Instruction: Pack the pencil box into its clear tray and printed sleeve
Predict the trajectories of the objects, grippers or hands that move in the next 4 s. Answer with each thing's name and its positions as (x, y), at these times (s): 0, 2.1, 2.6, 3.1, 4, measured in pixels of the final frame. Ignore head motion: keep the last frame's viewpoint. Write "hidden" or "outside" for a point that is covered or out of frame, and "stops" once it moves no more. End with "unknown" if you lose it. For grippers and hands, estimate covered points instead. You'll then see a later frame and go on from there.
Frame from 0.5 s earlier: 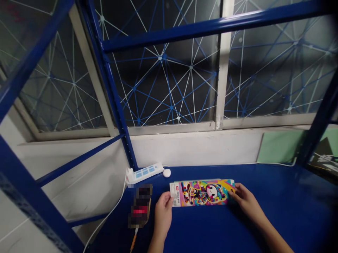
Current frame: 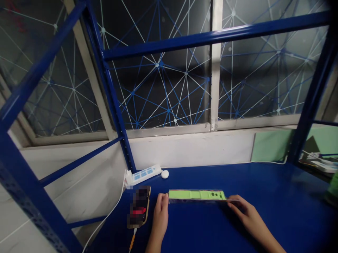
colorful printed cardboard sleeve: (202, 201) (200, 215) (218, 209) (224, 199) (214, 229)
colorful cartoon pencil box: (196, 195) hidden (176, 207) (184, 198) (188, 187)
clear plastic tray: (198, 197) hidden (172, 207) (184, 200) (190, 187)

